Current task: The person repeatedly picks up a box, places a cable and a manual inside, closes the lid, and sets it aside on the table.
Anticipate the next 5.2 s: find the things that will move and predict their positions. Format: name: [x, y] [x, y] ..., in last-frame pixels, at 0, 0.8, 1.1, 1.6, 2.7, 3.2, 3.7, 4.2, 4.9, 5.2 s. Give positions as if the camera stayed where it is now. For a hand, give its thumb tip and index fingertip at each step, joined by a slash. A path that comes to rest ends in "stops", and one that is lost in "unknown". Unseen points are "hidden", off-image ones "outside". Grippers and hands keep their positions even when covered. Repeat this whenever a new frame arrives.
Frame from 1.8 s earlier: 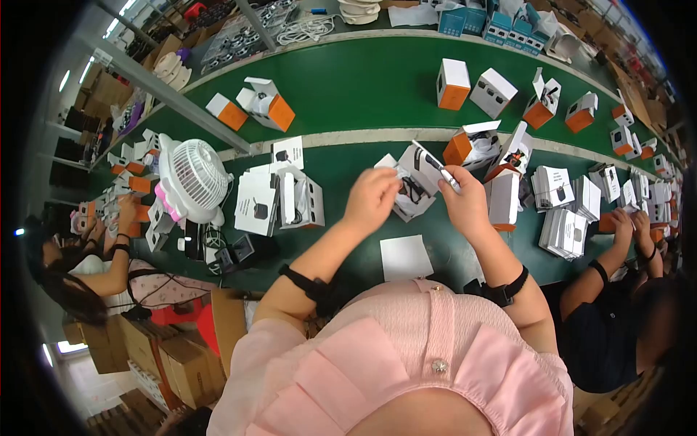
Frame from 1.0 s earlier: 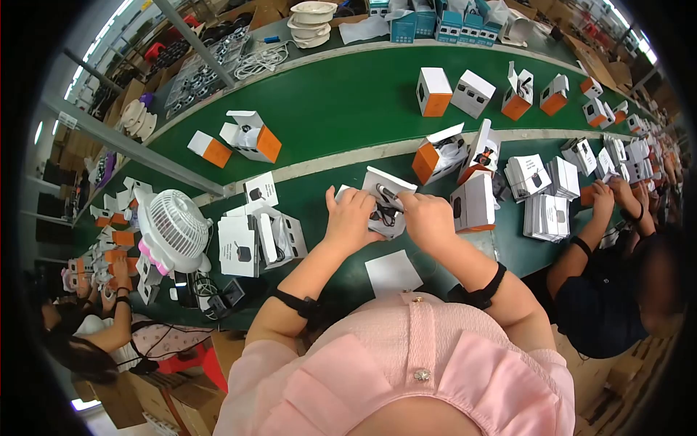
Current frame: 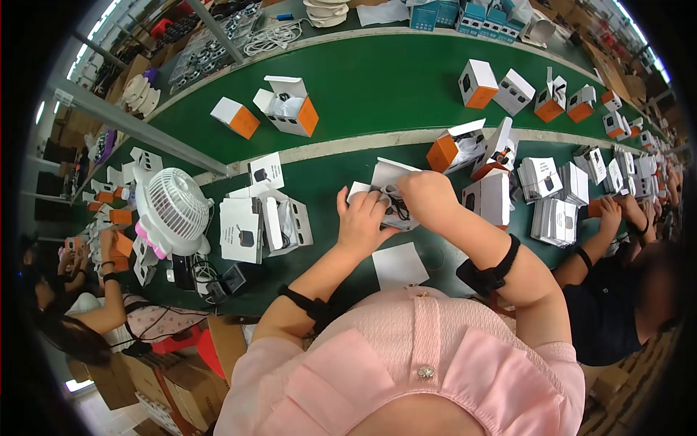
white and orange product box: [392, 198] [393, 202] [393, 207] [393, 209] [396, 210] [393, 199] [319, 62] [514, 90] stops
left hand: [396, 231]/[387, 202] [362, 212]/[342, 189] [374, 217]/[378, 202] [375, 225]/[380, 203] [379, 224]/[375, 224] [382, 219]/[370, 185] [296, 99]/[270, 111] [339, 121]/[326, 114] [459, 201]/[464, 176] [455, 190]/[457, 171]
right hand: [406, 199]/[409, 196] [437, 220]/[438, 186] [412, 212]/[409, 194] [411, 225]/[396, 202] [404, 224]/[412, 179] [407, 223]/[418, 184] [439, 264]/[436, 252] [501, 232]/[509, 223] [408, 260]/[409, 239] [405, 254]/[406, 250]

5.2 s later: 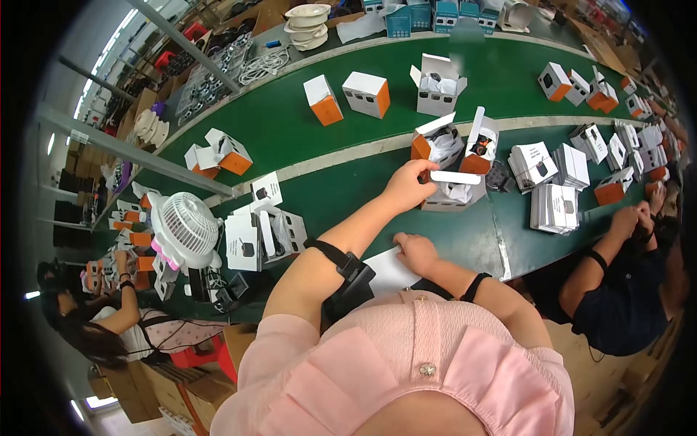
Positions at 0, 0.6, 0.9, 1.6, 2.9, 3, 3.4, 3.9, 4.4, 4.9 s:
white paper manual: [391, 270] [416, 235] [439, 235] [445, 245] [445, 167] [441, 168] [433, 179] hidden hidden hidden
left hand: [434, 186]/[435, 167] [408, 186]/[407, 193] [424, 216]/[433, 219] [445, 244]/[439, 220] [449, 217]/[445, 201] [447, 216]/[443, 201] [446, 216]/[440, 197] [446, 216]/[436, 185] [443, 218]/[439, 188] [445, 219]/[443, 191]
right hand: [398, 255]/[399, 250] [443, 243]/[447, 240] [470, 240]/[475, 236] [463, 267]/[463, 258] [455, 179]/[446, 166] [452, 179]/[446, 167] [449, 190]/[447, 185] [461, 177]/[461, 171] [459, 182]/[459, 179] [459, 190]/[459, 188]

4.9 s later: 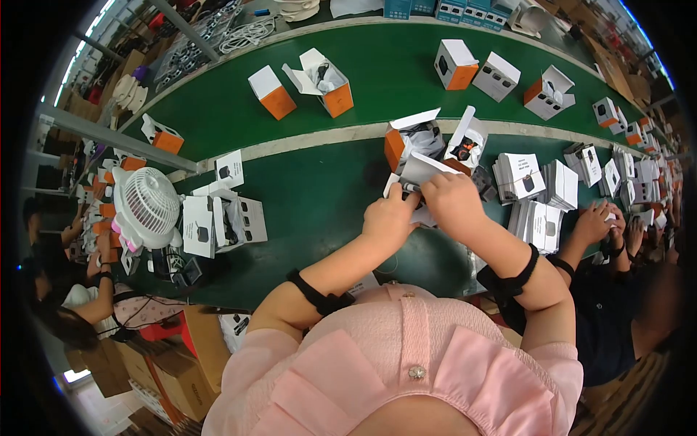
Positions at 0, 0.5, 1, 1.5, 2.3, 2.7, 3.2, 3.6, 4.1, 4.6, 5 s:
white and orange product box: [423, 189] [419, 183] [420, 185] [426, 184] [428, 202] [426, 206] [420, 205] [418, 203] [417, 201] [415, 200] [322, 109]
left hand: [412, 225]/[415, 196] [414, 224]/[411, 194] [416, 225]/[413, 198] [416, 229]/[416, 199] [412, 198]/[406, 169] [405, 208]/[398, 167] [404, 203]/[405, 183] [398, 221]/[403, 205] [392, 224]/[403, 207] [401, 221]/[396, 172] [323, 130]/[295, 106]
right hand: [431, 199]/[432, 196] [429, 196]/[431, 185] [426, 206]/[426, 199] [431, 204]/[430, 197] [432, 213]/[437, 185] [442, 221]/[441, 183] [437, 222]/[425, 192] [434, 219]/[425, 202] [433, 222]/[425, 200] [440, 217]/[448, 187] [419, 227]/[415, 222]

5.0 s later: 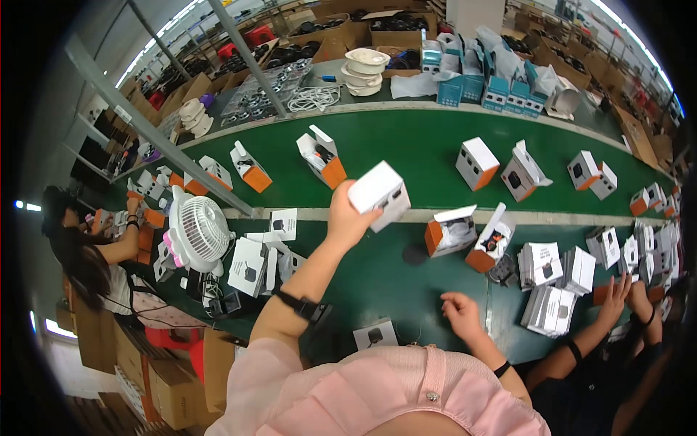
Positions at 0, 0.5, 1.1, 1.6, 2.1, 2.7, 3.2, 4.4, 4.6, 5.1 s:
white and orange product box: [380, 195] [408, 186] stops
white and orange product box: [322, 158] [322, 158] [353, 157] [347, 242] [355, 267] [355, 267] [355, 267] [366, 265] [368, 263] [361, 260]
white paper manual: [376, 337] [376, 337] [376, 337] [376, 337] [367, 349] [368, 330] [359, 311] [358, 258] [359, 252] [343, 255]
left hand: [377, 211]/[356, 185] [403, 183]/[390, 157] [358, 178]/[352, 169] [378, 263]/[373, 258] [356, 335]/[357, 322] [349, 324]/[350, 316] [349, 324]/[354, 304] [363, 289]/[354, 260] [361, 285]/[355, 264] [356, 281]/[357, 275]
right hand: [444, 304]/[441, 299] [455, 285]/[453, 277] [454, 327]/[452, 321] [411, 327]/[410, 319] [382, 333]/[380, 323] [378, 307]/[377, 306] [377, 299]/[373, 293] [371, 265]/[370, 255] [381, 258]/[375, 246] [369, 261]/[363, 255]

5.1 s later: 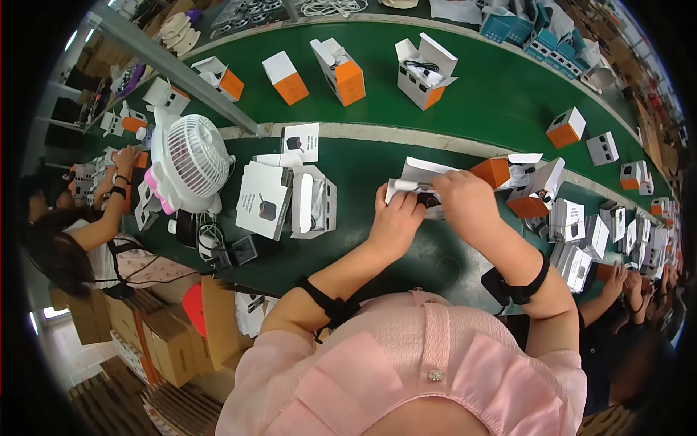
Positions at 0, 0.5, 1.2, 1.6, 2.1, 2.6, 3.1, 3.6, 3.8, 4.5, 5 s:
left hand: [417, 216]/[419, 209] [415, 219]/[414, 211] [417, 225]/[420, 210] [414, 216]/[415, 196] [415, 223]/[420, 201] [416, 223]/[419, 207] [417, 223]/[421, 202] [378, 205]/[365, 186] [406, 211]/[396, 181] [419, 202]/[404, 168] [399, 207]/[404, 182]
right hand: [446, 196]/[441, 188] [437, 194]/[441, 190] [444, 193]/[442, 187] [433, 200]/[432, 196] [434, 196]/[436, 191] [440, 201]/[441, 201] [435, 198]/[437, 195] [476, 180]/[474, 164] [446, 209]/[447, 168] [432, 222]/[441, 179] [432, 208]/[426, 183]

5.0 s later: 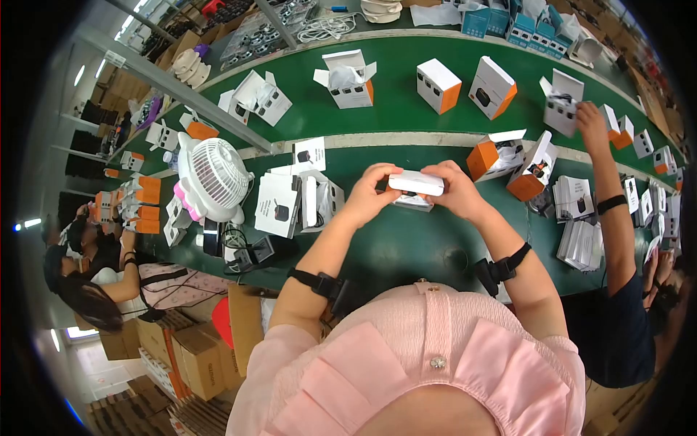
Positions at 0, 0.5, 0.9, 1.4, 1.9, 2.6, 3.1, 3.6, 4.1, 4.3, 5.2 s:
white and orange product box: [415, 190] [408, 190] [406, 187] [401, 188] [364, 120] [322, 90] stops
white and orange product box: [347, 81] [347, 81] [347, 81] [347, 81] [347, 81] [374, 63] [267, 197] [272, 227] [256, 231] [254, 232] [226, 229]
white paper manual: [278, 205] [278, 205] [278, 205] [278, 205] [278, 205] [278, 205] [278, 205] [278, 205] [249, 207] [247, 214] [281, 227]
left hand: [397, 196]/[400, 172] [386, 204]/[395, 188] [391, 201]/[392, 184] [386, 214]/[390, 194] [366, 128]/[339, 116] [371, 77]/[374, 86] [331, 194]/[335, 208] [263, 229]/[265, 231] [247, 227]/[223, 204] [238, 221]/[219, 206] [240, 217]/[244, 212]
right hand: [432, 196]/[422, 172] [431, 202]/[418, 187] [427, 194]/[418, 181] [423, 214]/[411, 190] [441, 212]/[438, 199] [404, 231]/[400, 223] [340, 228]/[327, 217] [348, 232]/[340, 216] [339, 236]/[332, 219] [338, 235]/[331, 216] [315, 209]/[319, 197]

